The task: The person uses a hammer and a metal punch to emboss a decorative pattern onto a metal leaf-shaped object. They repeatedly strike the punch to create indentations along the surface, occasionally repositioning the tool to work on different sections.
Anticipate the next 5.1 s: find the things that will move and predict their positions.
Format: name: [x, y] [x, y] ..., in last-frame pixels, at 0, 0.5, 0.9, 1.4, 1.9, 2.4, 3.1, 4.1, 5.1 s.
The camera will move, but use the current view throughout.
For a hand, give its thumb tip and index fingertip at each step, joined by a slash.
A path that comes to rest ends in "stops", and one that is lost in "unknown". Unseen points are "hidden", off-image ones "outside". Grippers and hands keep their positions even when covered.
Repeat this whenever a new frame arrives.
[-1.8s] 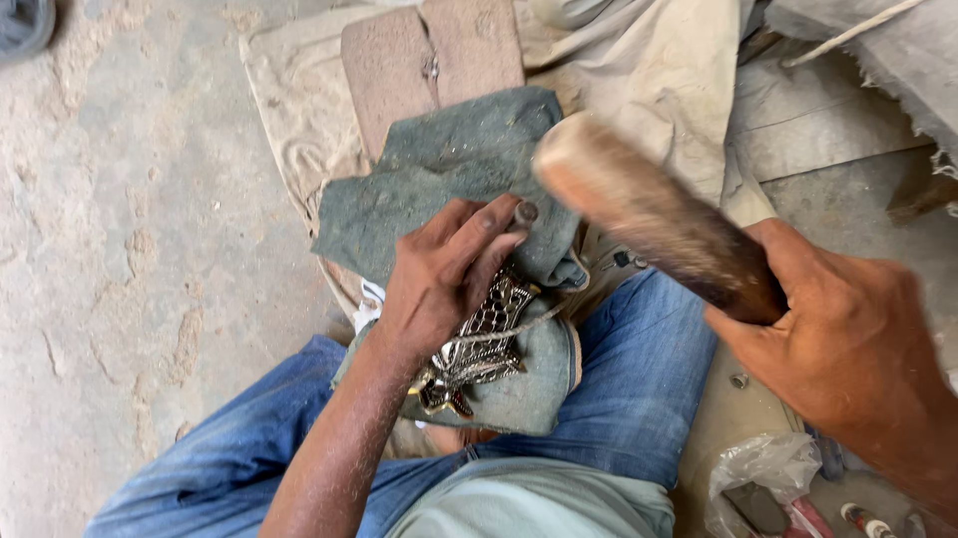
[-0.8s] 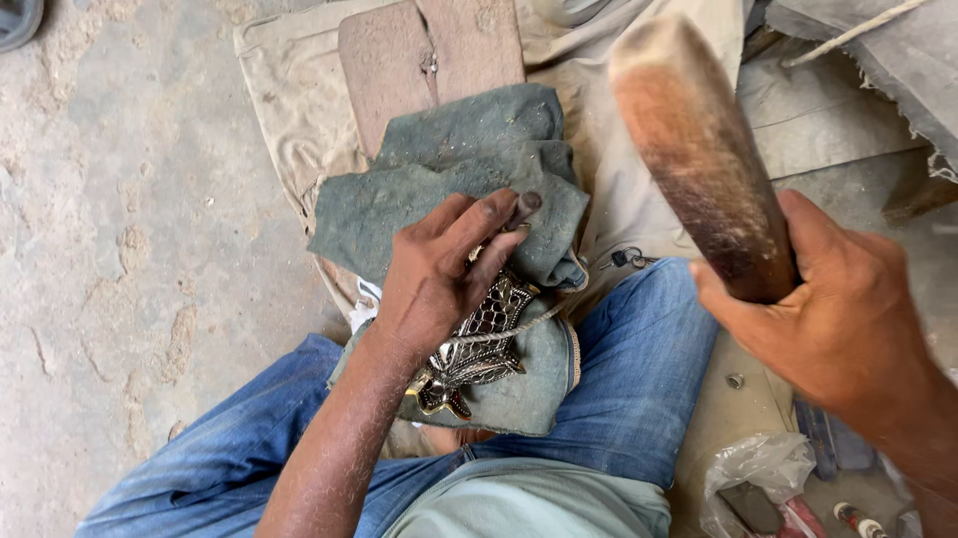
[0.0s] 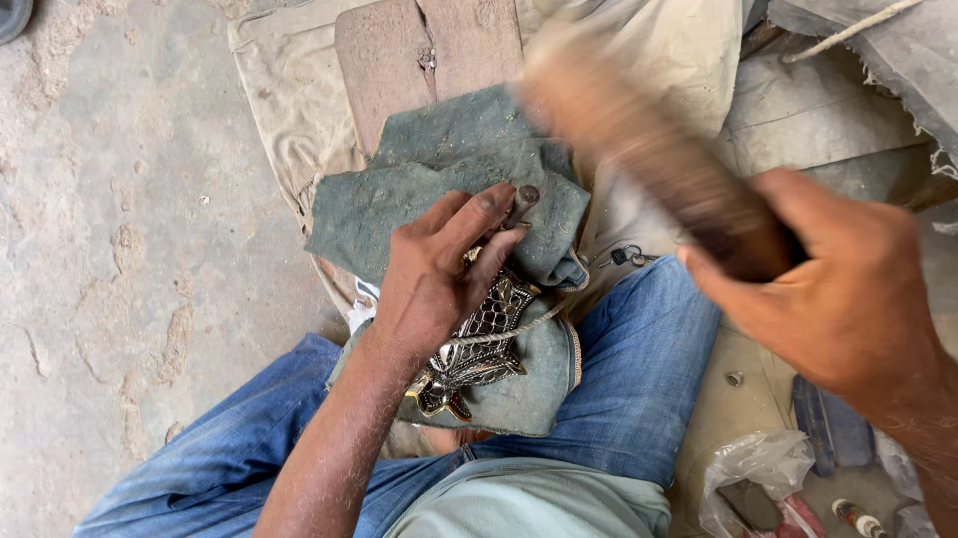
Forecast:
wooden mallet stick: [671, 164] [727, 202] [681, 256] [689, 276] [746, 344] [694, 302] [831, 128] [697, 182] [781, 130]
metal punch: [518, 209] [506, 213] [523, 226] [521, 230] [385, 249] [477, 221] [529, 204] [527, 200] [533, 212]
left hand: [523, 234]/[514, 188] [525, 242]/[514, 202] [526, 250]/[524, 203] [525, 251]/[528, 210] [418, 260]/[394, 252] [486, 263]/[481, 207] [521, 242]/[526, 188] [521, 242]/[522, 181] [522, 250]/[524, 195]
right hand: [688, 251]/[724, 230] [716, 307]/[754, 278] [725, 319]/[761, 273] [745, 334]/[788, 295] [673, 385]/[692, 379] [657, 366]/[675, 316] [751, 229]/[765, 192] [758, 243]/[744, 183] [733, 248]/[728, 192]

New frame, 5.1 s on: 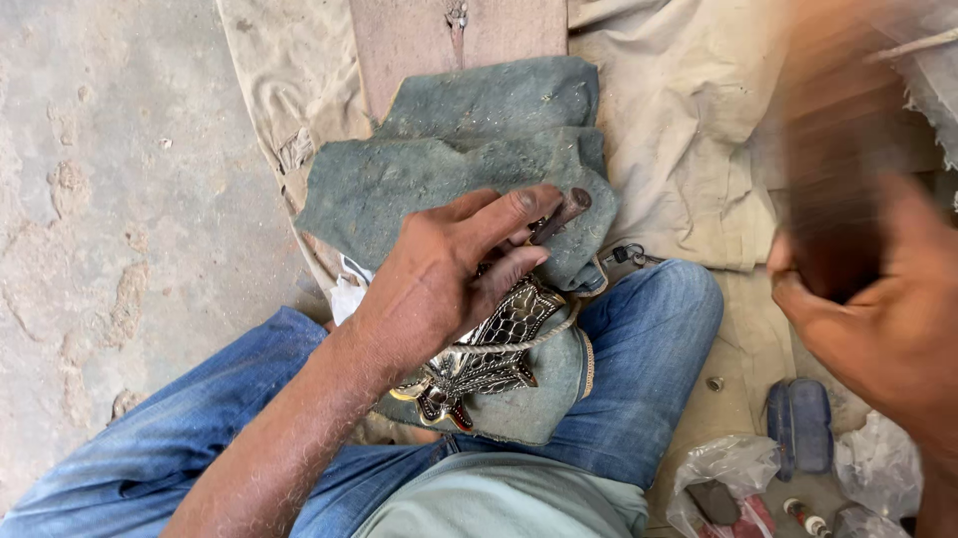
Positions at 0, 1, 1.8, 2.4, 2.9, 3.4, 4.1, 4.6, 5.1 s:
wooden mallet stick: [841, 149] [810, 122] [693, 158] [851, 162] [792, 208] [883, 207] [809, 200] [707, 235] [693, 210]
metal punch: [560, 217] [554, 220] [555, 217] [549, 217] [553, 223] [563, 228] [536, 217] [541, 221] [552, 214]
right hand: [762, 270]/[767, 209] [701, 210]/[731, 151] [725, 260]/[725, 199] [771, 269]/[802, 207] [769, 290]/[793, 239] [780, 304]/[811, 261] [828, 286]/[877, 233] [817, 301]/[838, 231] [791, 286]/[819, 210]

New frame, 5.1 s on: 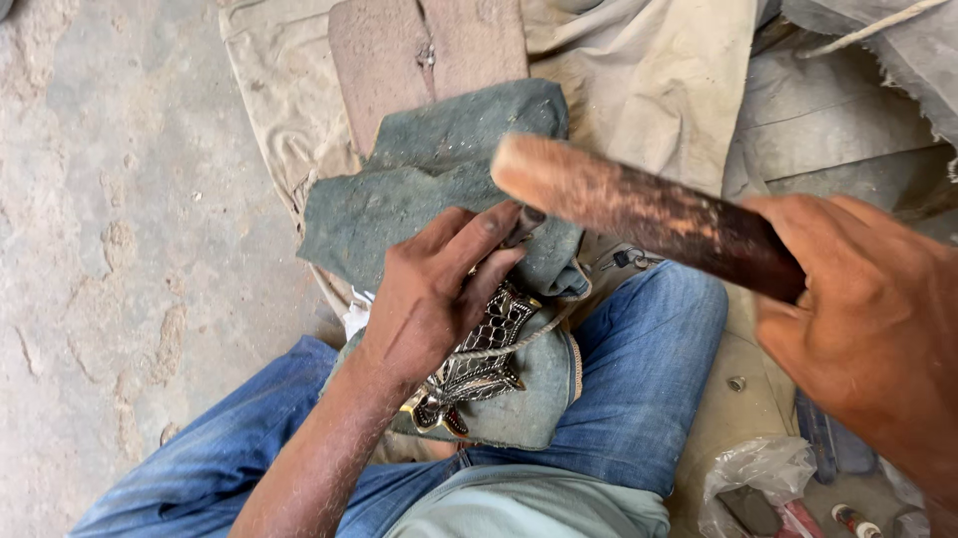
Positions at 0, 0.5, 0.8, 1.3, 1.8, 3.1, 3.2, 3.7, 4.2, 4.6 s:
wooden mallet stick: [654, 214] [621, 208] [612, 198] [636, 156] [632, 153] [764, 182] [789, 184] [755, 212] [729, 219] [684, 243]
right hand: [752, 277]/[763, 205] [731, 268]/[729, 212] [714, 253]/[712, 183] [687, 233]/[691, 170] [684, 231]/[694, 186] [721, 283]/[733, 237] [726, 293]/[740, 250] [788, 288]/[813, 227] [778, 279]/[795, 234] [776, 292]/[793, 234]

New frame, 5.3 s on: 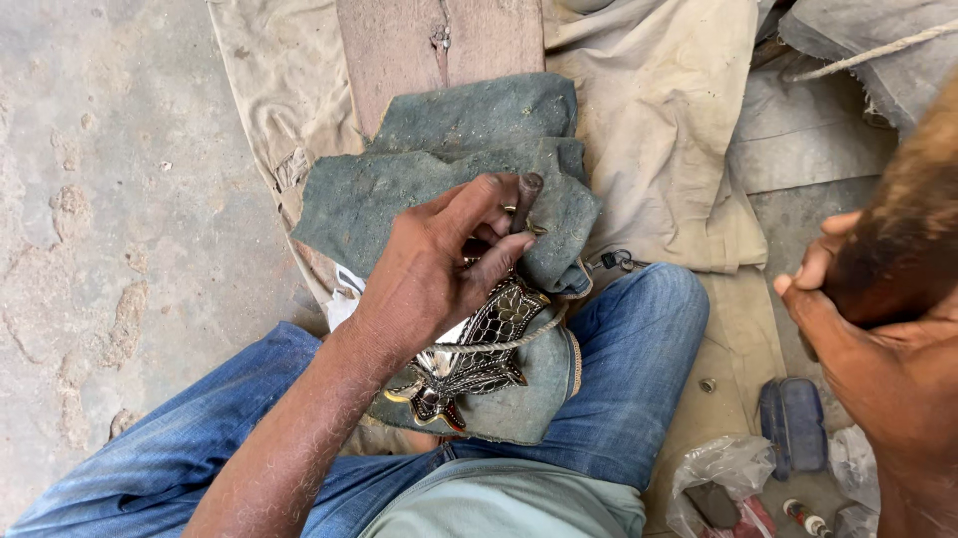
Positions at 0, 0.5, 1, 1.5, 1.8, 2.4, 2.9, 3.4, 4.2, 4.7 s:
wooden mallet stick: [913, 224] [701, 222] [707, 342] [731, 335] [734, 330] [723, 332] [861, 199] outside [837, 173] [792, 102]
metal punch: [524, 203] [527, 237] [468, 376] [539, 364] [568, 363] [497, 201] [520, 149] [545, 159] stops
engraved leaf-shaped metal ornament: [477, 332] [477, 332] [488, 290] [517, 274] [528, 266] [507, 299] stops
left hand: [529, 247]/[522, 197] [529, 253]/[524, 224] [491, 389]/[475, 368] [533, 396]/[536, 361] [552, 390]/[556, 360] [504, 245]/[492, 216] [529, 189]/[523, 123] [536, 197]/[549, 128] [535, 200]/[546, 137] [533, 200]/[545, 136]
right hand: [796, 279]/[831, 241] [796, 299]/[803, 242] [670, 375]/[684, 337] [691, 345]/[707, 329] [693, 340]/[709, 326] [684, 351]/[699, 331] [706, 340]/[729, 262] [896, 240]/[934, 189] outside [749, 222]/[791, 144]

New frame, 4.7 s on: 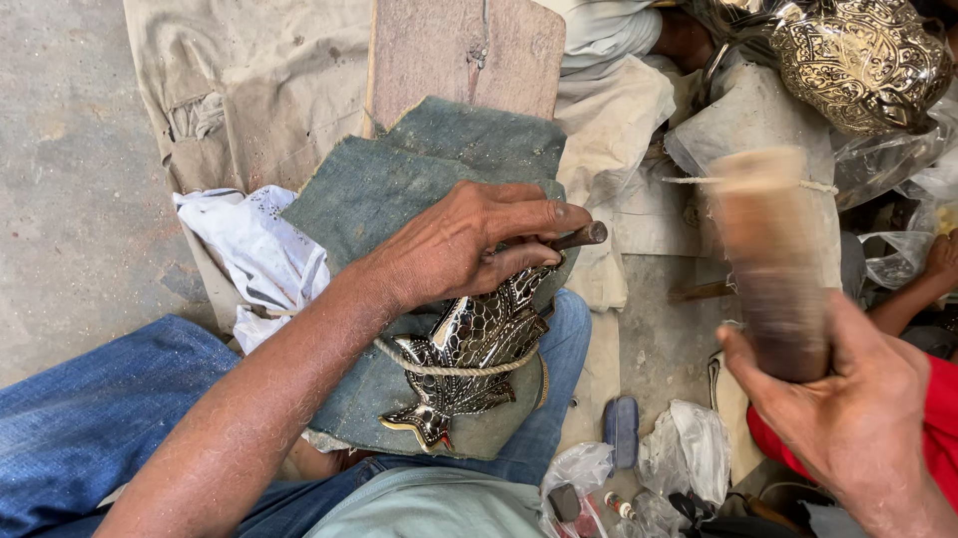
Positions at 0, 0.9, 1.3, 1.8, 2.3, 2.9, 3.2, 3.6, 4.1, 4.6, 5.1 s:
wooden mallet stick: [775, 269] [740, 281] [765, 260] [742, 278] [714, 275] [884, 230] [677, 265] [716, 277] [765, 312] [725, 339] [681, 330]
metal punch: [576, 238] [577, 233] [571, 217] [567, 237] [567, 234] [568, 227] [547, 230] [562, 227] [575, 229] [587, 273] [593, 274]
left hand: [557, 265]/[592, 217] [556, 261]/[590, 208] [559, 253]/[586, 192] [553, 259]/[579, 208] [553, 257]/[580, 207] [551, 256]/[574, 205] [551, 253]/[567, 207] [545, 254]/[561, 208] [559, 255]/[579, 216] [569, 288]/[596, 256] [577, 294]/[603, 253]
right hand: [729, 332]/[767, 292] [795, 321]/[778, 314] [750, 340]/[783, 315] [787, 356]/[799, 310] [769, 349]/[796, 326] [788, 338]/[807, 313] [746, 348]/[767, 317] [766, 338]/[789, 313] [654, 356]/[672, 344] [634, 409]/[674, 365] [668, 394]/[708, 343]

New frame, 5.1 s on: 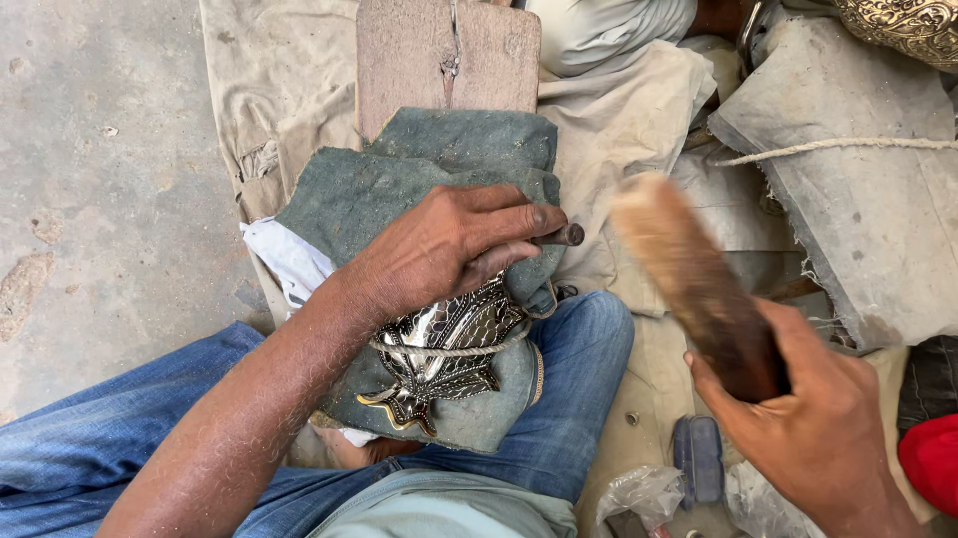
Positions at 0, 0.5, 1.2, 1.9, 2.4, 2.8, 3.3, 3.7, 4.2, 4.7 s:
wooden mallet stick: [707, 296] [748, 296] [686, 295] [686, 286] [823, 260] [758, 271] [721, 279] [760, 280] [718, 282] [837, 251]
metal punch: [557, 236] [559, 237] [548, 230] [549, 224] [554, 226] [550, 224] [553, 220] [552, 220] [547, 222] [541, 220]
left hand: [541, 257]/[566, 214] [540, 252]/[564, 217] [539, 245]/[564, 207] [537, 241]/[565, 201] [534, 241]/[561, 204] [532, 240]/[557, 200] [532, 238]/[555, 200] stops
right hand: [698, 369]/[741, 308] [707, 358]/[748, 322] [714, 350]/[754, 306] [712, 360]/[738, 314] [731, 327]/[775, 297] [720, 321]/[768, 284] [737, 340]/[766, 303] [741, 333]/[782, 304] [749, 345]/[778, 300] [717, 317]/[745, 291]

